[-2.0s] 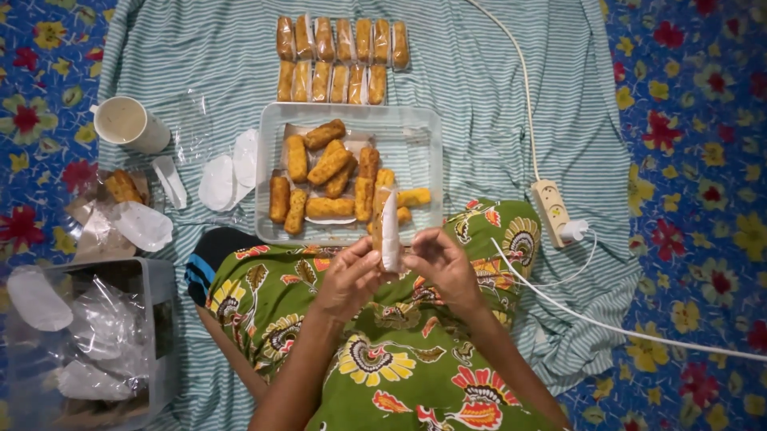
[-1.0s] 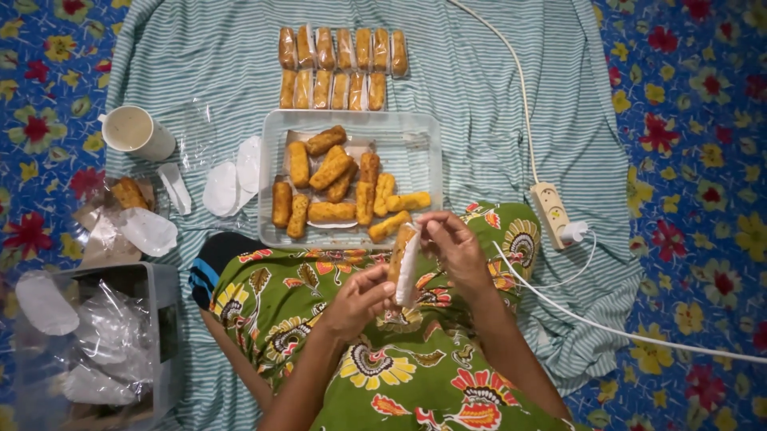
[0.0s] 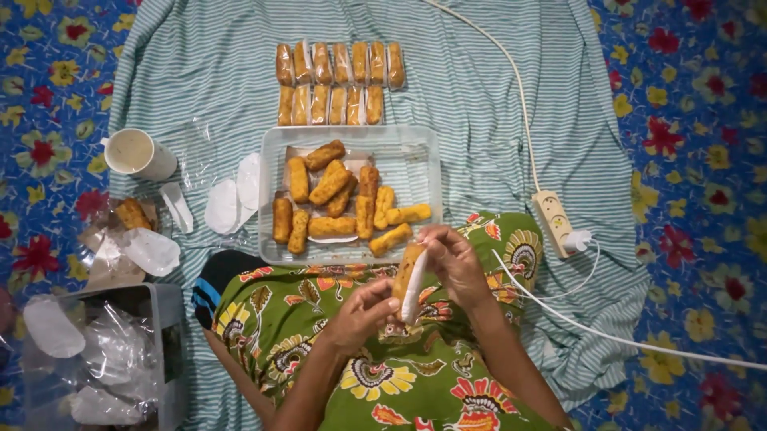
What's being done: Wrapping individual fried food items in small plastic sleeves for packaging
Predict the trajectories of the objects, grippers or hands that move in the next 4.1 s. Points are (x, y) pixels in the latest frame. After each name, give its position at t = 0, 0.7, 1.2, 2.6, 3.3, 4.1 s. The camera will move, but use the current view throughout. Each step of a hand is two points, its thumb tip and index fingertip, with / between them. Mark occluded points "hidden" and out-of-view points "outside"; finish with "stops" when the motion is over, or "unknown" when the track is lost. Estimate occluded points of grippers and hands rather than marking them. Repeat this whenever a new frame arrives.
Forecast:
fried stick in plastic sleeve with white liner: (410, 283) (418, 296) (417, 298) (413, 269) (407, 269) (418, 271)
left hand: (398, 301)/(407, 293) (406, 319)/(416, 316) (406, 321)/(417, 318) (400, 291)/(403, 268) (393, 293)/(392, 267) (403, 293)/(408, 271)
right hand: (431, 241)/(428, 240) (442, 247)/(426, 243) (441, 262)/(429, 253) (417, 254)/(424, 234) (418, 257)/(422, 238) (431, 253)/(430, 245)

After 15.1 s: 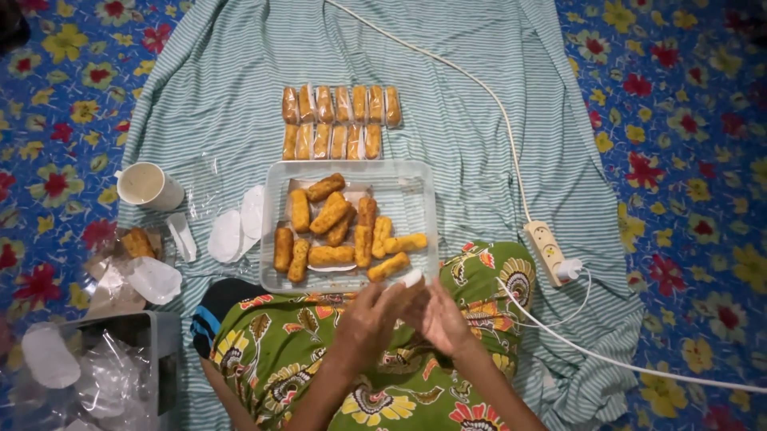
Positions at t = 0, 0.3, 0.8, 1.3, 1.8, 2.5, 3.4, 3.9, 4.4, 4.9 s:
fried stick in plastic sleeve with white liner: (410, 285) (410, 272) (405, 280) (386, 272) (373, 236) (395, 123) (387, 140) stops
left hand: (394, 304)/(403, 287) (398, 297)/(404, 281) (402, 313)/(397, 289) (387, 304)/(378, 283) (361, 271)/(347, 250) (353, 265)/(349, 254) (354, 271)/(351, 263) (354, 267)/(351, 261) (355, 275)/(350, 256) (357, 264)/(351, 267)
right hand: (432, 276)/(403, 281) (417, 279)/(403, 272) (410, 286)/(414, 262) (385, 294)/(405, 260) (367, 241)/(398, 221) (392, 133)/(400, 118) (387, 149)/(395, 131) (415, 179)/(424, 160) (413, 253)/(426, 224) (415, 257)/(427, 229)

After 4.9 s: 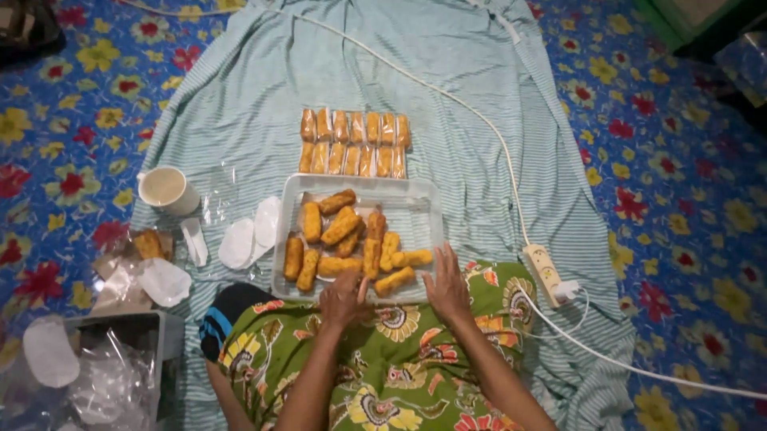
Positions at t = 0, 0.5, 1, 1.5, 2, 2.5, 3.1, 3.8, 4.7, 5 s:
white oval paper liner: (236, 243) (236, 243) (236, 243) (236, 243) (236, 243) (236, 243) (236, 243) (245, 232) (227, 273) (315, 271)
clear plastic sleeve: hidden hidden hidden hidden hidden hidden hidden hidden (233, 277) (321, 275)
left hand: (366, 279)/(360, 282) (425, 271)/(426, 272) (403, 267)/(402, 258) (449, 314)/(453, 277) (386, 269)/(396, 252) (422, 283)/(415, 251) (239, 254)/(229, 246) (247, 241)/(235, 228) (222, 272)/(216, 272) (316, 271)/(308, 266)
right hand: (423, 275)/(436, 248) (389, 261)/(388, 273) (371, 284)/(382, 235) (455, 257)/(407, 250) (374, 286)/(370, 240) (445, 255)/(391, 251) (442, 292)/(418, 294) (435, 290)/(416, 292) (433, 297)/(413, 289) (412, 286)/(404, 273)

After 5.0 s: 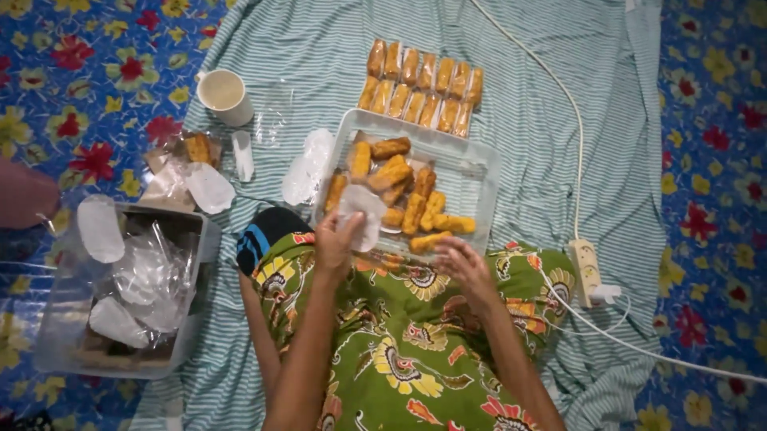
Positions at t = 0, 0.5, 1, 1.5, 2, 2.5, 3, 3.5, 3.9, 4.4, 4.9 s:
white oval paper liner: (361, 217) (403, 233) (413, 232) (399, 251) (388, 279) (326, 256) (286, 274) (328, 272) (395, 284) (444, 268) (435, 247)
clear plastic sleeve: (363, 221) (410, 236) (421, 236) (420, 246) (419, 257) (415, 247) (338, 132) (306, 162) stops
left hand: (364, 217)/(356, 210) (402, 240)/(395, 224) (395, 229)/(391, 228) (406, 246)/(400, 220) (398, 252)/(394, 239) (313, 247)/(315, 238) (266, 269)/(263, 261) (320, 256)/(316, 249) (385, 257)/(385, 251) (401, 264)/(400, 254) (411, 235)/(409, 232)
right hand: (451, 255)/(445, 240) (438, 215)/(436, 214) (451, 213)/(449, 217) (435, 234)/(433, 236) (426, 242)/(424, 244) (421, 232)/(420, 234) (335, 134)/(334, 136) (356, 225)/(345, 223) (398, 273)/(396, 273) (452, 258)/(443, 253) (453, 240)/(436, 235)

